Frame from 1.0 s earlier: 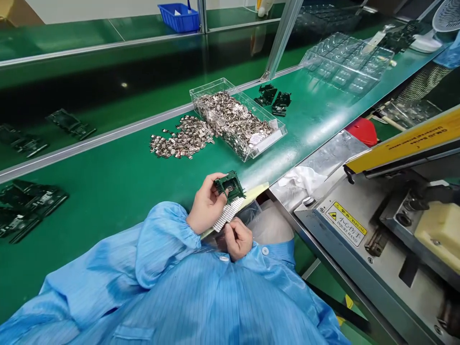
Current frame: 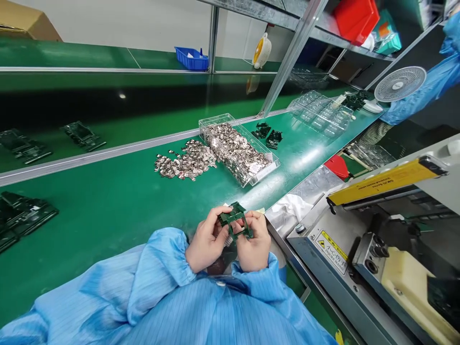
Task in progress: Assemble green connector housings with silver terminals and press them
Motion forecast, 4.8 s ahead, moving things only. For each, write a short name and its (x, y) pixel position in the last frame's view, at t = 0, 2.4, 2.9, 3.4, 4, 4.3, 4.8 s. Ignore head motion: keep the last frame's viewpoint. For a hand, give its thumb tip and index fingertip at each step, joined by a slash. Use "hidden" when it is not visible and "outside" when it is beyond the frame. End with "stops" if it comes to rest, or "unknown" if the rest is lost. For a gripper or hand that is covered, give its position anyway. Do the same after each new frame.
green connector housing: (236, 221) outside hidden hidden hidden hidden hidden
green connector housing: (444, 299) (306, 220) (290, 149) (282, 147) stops
green connector housing: (85, 136) (85, 136) (85, 136) (98, 127) (105, 123) (103, 129) (113, 205)
left hand: (229, 228)/(231, 211) (312, 234)/(323, 211) (300, 144)/(299, 132) (111, 129)/(102, 123) (135, 140)/(120, 119) (110, 120)/(116, 128) (129, 217)/(92, 191)

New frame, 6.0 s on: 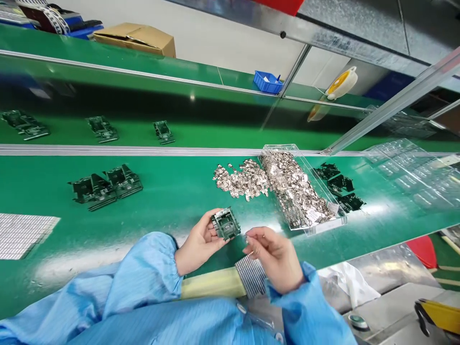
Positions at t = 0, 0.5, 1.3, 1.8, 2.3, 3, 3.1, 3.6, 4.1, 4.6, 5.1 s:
green connector housing: (226, 224) (225, 232) (231, 252) (230, 251) (229, 255) (252, 251) (269, 251) (283, 256) (284, 258) (266, 254) (271, 263)
left hand: (230, 242)/(222, 213) (228, 247)/(220, 221) (227, 254)/(232, 238) (228, 255)/(229, 235) (227, 259)/(229, 241) (260, 268)/(262, 248) (276, 265)/(277, 245) (302, 281)/(293, 254) (303, 281)/(293, 256) (288, 279)/(284, 256) (278, 276)/(279, 257)
right hand: (249, 238)/(245, 234) (232, 253)/(231, 249) (236, 250)/(236, 255) (235, 253)/(233, 255) (235, 255)/(235, 260) (290, 313)/(278, 305) (277, 305)/(264, 297) (260, 295)/(250, 299) (257, 299)/(250, 306) (281, 314)/(271, 315) (295, 292)/(292, 291)

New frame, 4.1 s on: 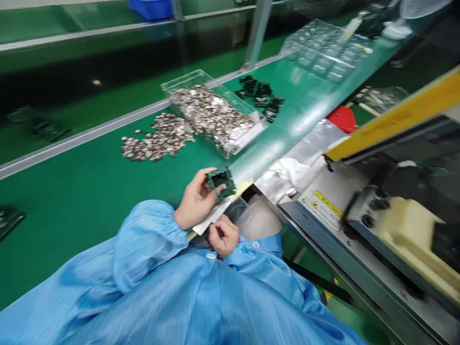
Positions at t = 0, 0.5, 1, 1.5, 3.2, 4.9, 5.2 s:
green connector housing: (447, 244) (447, 244) (447, 244) (447, 244) (275, 220) (282, 120) (282, 120)
green connector housing: (221, 183) (205, 190) (212, 194) (214, 195) outside stops
green connector housing: (40, 125) (40, 125) (40, 125) (40, 125) (40, 125) (40, 125) (76, 113)
left hand: (222, 189)/(216, 175) (212, 195)/(206, 180) (207, 199)/(205, 184) (206, 200)/(206, 185) (279, 239)/(291, 215) (120, 105)/(84, 79) (50, 95)/(26, 89)
right hand: (209, 226)/(208, 234) (227, 223)/(223, 229) (219, 201)/(219, 202) (210, 194)/(213, 200) outside unknown

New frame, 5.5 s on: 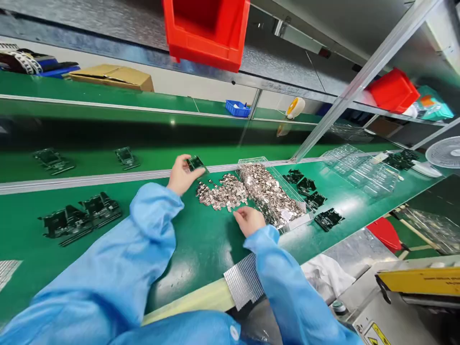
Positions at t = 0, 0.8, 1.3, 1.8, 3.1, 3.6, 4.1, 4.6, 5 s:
green connector housing: (196, 164) (198, 229) (254, 261) (256, 275) (263, 261) (266, 269) (262, 264) (268, 272) (269, 275)
left hand: (201, 171)/(190, 160) (207, 240)/(197, 224) (263, 284)/(253, 246) (254, 285)/(257, 260) (269, 272)/(261, 253) (265, 277)/(268, 257) (265, 270)/(265, 252) (262, 279)/(268, 260) (262, 283)/(269, 265)
right hand: (237, 215)/(238, 220) (269, 254)/(270, 251) (278, 287)/(276, 287) (262, 278)/(261, 281) (263, 307)/(255, 307) (250, 306)/(244, 311) (257, 311)/(256, 320) (279, 285)/(273, 281) (274, 283)/(272, 287)

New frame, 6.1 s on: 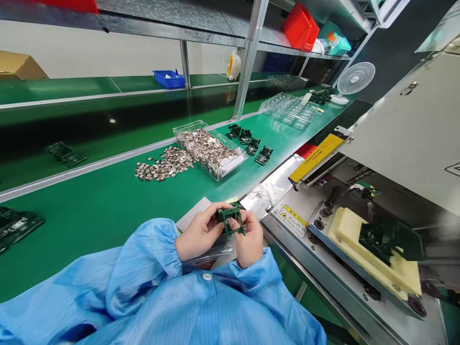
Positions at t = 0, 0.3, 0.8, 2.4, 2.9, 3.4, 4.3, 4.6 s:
green connector housing: (379, 240) (379, 240) (450, 277) (264, 159) (267, 133) stops
green connector housing: (231, 219) (282, 246) (386, 227) (378, 230) stops
green connector housing: (66, 153) (66, 153) (66, 153) (66, 153) (66, 153) (79, 139) (116, 206) (136, 194)
left hand: (227, 223)/(232, 209) (283, 247)/(301, 226) (401, 238)/(401, 200) (268, 174)/(269, 164) (218, 135)/(217, 121) (96, 142)/(74, 137) (146, 218)/(130, 194) (159, 208)/(149, 191)
right hand: (232, 219)/(240, 223) (296, 277)/(318, 240) (456, 289)/outside unknown

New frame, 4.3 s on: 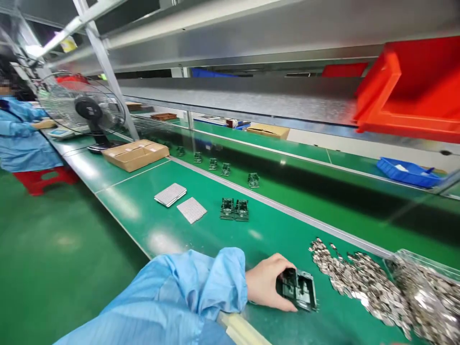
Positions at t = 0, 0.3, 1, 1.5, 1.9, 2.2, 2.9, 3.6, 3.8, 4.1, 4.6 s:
green connector housing: (298, 288) (357, 341) outside outside outside outside outside outside outside outside hidden
left hand: (301, 327)/(300, 274) outside/(343, 325) outside outside outside outside outside outside outside outside unknown

